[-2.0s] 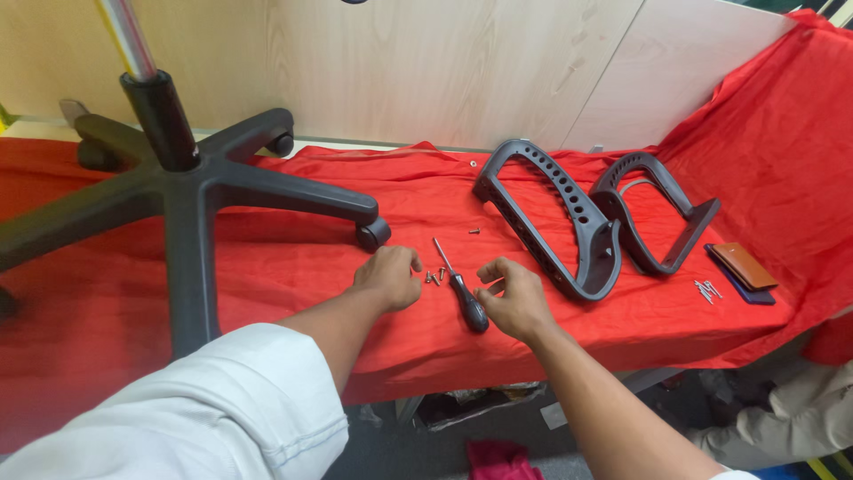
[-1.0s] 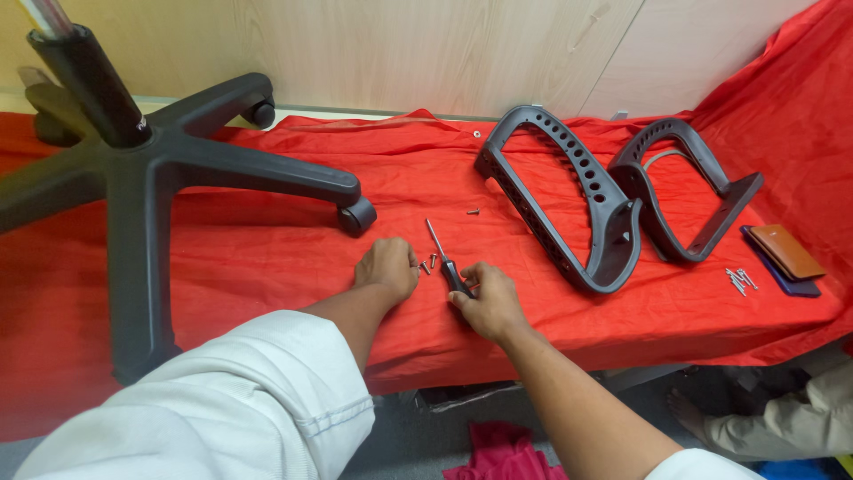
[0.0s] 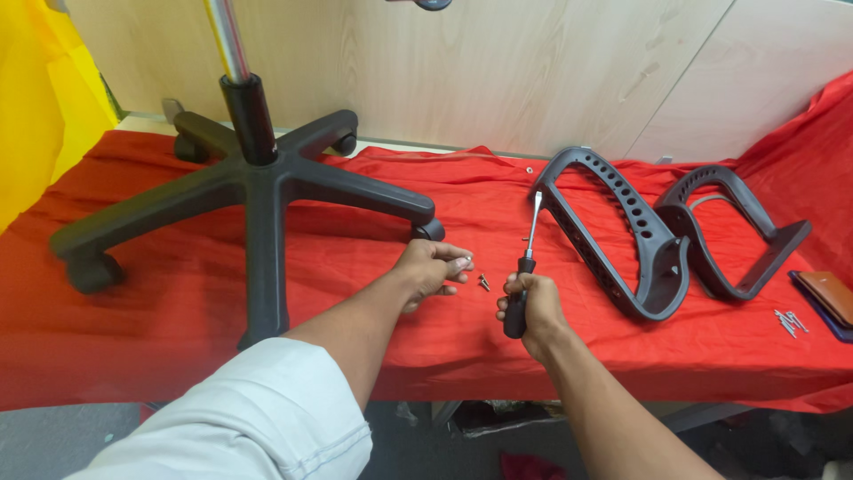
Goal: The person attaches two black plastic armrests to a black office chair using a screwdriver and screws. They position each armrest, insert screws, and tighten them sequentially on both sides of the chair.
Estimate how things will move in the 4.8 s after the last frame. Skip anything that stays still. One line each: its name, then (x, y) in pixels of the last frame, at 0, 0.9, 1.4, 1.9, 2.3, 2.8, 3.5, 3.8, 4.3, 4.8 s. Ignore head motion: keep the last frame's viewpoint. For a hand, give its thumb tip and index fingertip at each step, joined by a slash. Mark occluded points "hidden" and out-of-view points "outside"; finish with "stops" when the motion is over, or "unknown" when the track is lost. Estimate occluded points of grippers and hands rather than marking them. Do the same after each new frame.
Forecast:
black-handled screwdriver: (526, 264) (415, 258) (328, 158) outside hidden hidden hidden hidden hidden outside
small metal screw: (468, 260) (350, 273) (236, 140) outside hidden hidden hidden hidden hidden hidden
black office chair: (256, 140) (256, 140) (256, 140) (256, 140) (256, 140) (256, 140) outside outside outside outside
left hand: (464, 260)/(470, 259) (338, 268)/(357, 264) (221, 189)/(246, 192) unknown
right hand: (513, 285)/(510, 281) (358, 276)/(361, 270) (241, 159)/(244, 145) outside unknown

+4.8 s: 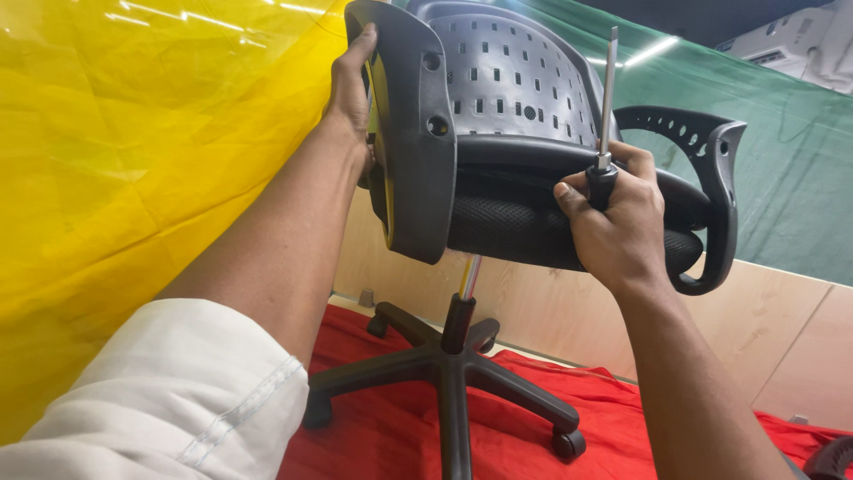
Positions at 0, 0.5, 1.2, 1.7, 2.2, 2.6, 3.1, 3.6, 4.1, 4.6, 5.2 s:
black-handled screwdriver: (602, 167) (601, 194) (580, 203) (569, 197) (573, 189) (593, 173) (562, 64) (511, 35) (515, 27) (503, 41) (525, 93)
small metal screw: hidden hidden hidden hidden hidden hidden (492, 87) (462, 70) (459, 65) (457, 67) (453, 70)
left hand: (372, 34)/(416, 55) (386, 40)/(412, 63) (398, 55)/(427, 56) (411, 62)/(433, 52) (424, 59)/(444, 53) (433, 61)/(448, 50) (432, 61)/(449, 53) (432, 58)/(450, 52) (429, 61)/(447, 52) (424, 62)/(445, 52) (427, 67)/(441, 57)
right hand: (563, 191)/(565, 184) (562, 211)/(566, 206) (552, 213)/(561, 207) (552, 218)/(566, 214) (561, 215)/(582, 201) (566, 201)/(575, 202) (503, 91)/(504, 89) (470, 74)/(472, 68) (472, 66)/(473, 59) (458, 62)/(481, 78) (536, 146)/(553, 106)

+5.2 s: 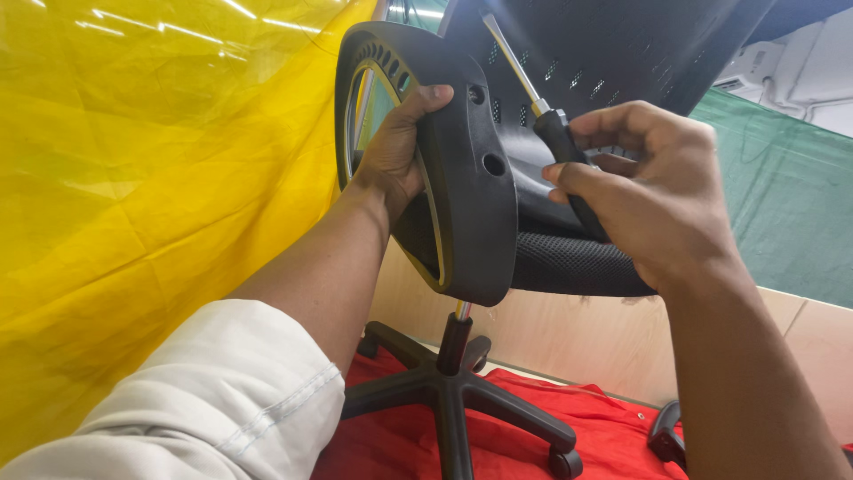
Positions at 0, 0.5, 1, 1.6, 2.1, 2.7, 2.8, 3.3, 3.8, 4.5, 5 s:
black-handled screwdriver: (549, 123) (562, 158) (578, 119) (584, 99) (584, 104) (586, 94) (588, 102) (581, 109) (592, 104) (595, 118) (601, 94)
left hand: (447, 93)/(459, 82) (444, 91)/(459, 84) (447, 93)/(460, 85) (448, 93)/(461, 85) (449, 97)/(462, 90) (450, 96)/(470, 92) (452, 97)/(467, 89) (453, 94)/(470, 88) (454, 92)/(471, 87) (456, 98)/(472, 91) (458, 99)/(475, 94)
right hand: (561, 175)/(576, 136) (596, 180)/(593, 156) (642, 97)/(647, 99) (671, 45)/(677, 50) (662, 48)/(687, 65) (656, 57)/(665, 63) (669, 50)/(675, 88) (646, 66)/(646, 77) (659, 90)/(671, 68) (649, 114)/(654, 112) (658, 82)/(676, 55)

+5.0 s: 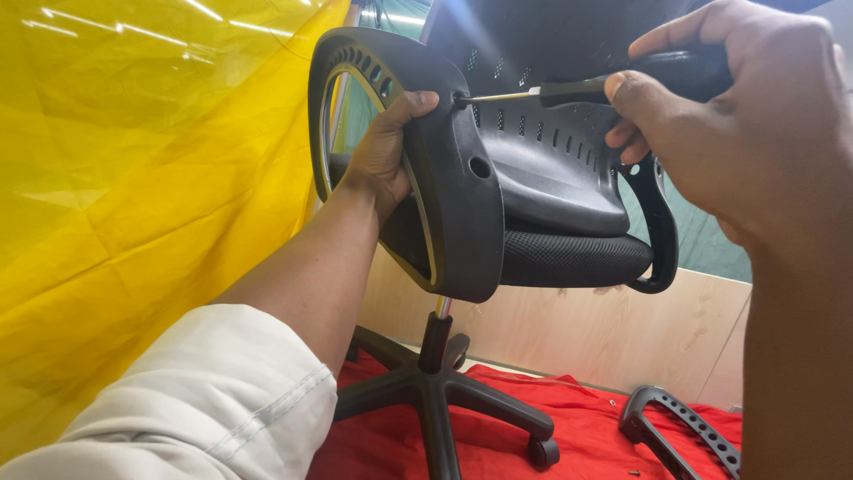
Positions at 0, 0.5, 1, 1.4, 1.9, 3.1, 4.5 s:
right hand: (627, 78)/(643, 52) (626, 83)/(652, 54) (639, 65)/(653, 67) (642, 68)/(644, 63) (653, 58)/(651, 111) (625, 97)/(651, 46) (624, 73)/(640, 70)

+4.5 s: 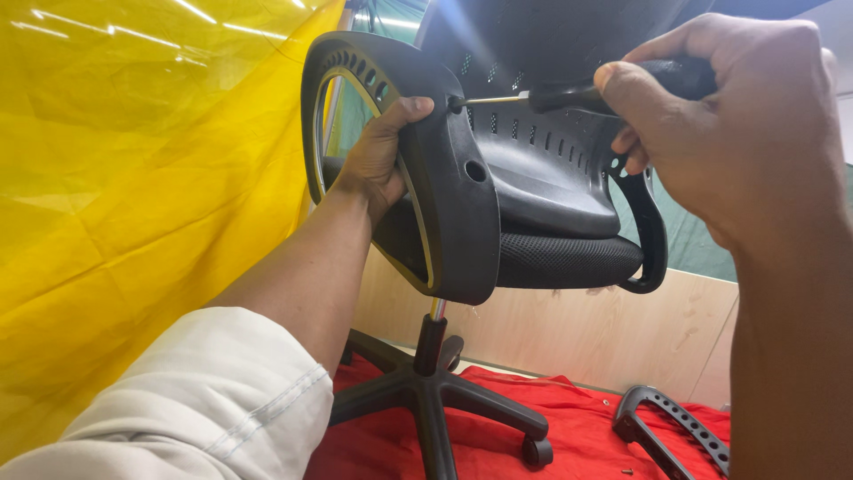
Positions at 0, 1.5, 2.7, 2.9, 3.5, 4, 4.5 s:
black-handled screwdriver: (562, 97) (568, 112) (561, 129) (566, 119) (568, 107) (568, 117) (556, 126)
right hand: (616, 75)/(631, 72) (618, 119)/(643, 82) (623, 121)/(630, 109) (618, 145)/(633, 101) (614, 98)/(638, 82) (613, 126)/(639, 90) (595, 134)/(624, 117)

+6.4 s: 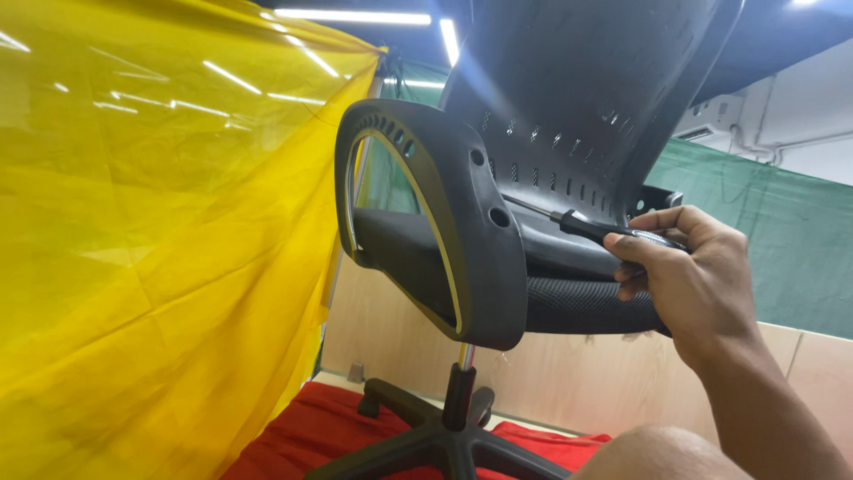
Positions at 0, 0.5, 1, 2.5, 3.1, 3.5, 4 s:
black-handled screwdriver: (581, 225) (580, 228) (597, 244) (687, 475) outside outside outside
right hand: (618, 241)/(627, 230) (618, 240)/(627, 231) (633, 275)/(626, 266) (657, 469)/outside outside outside outside

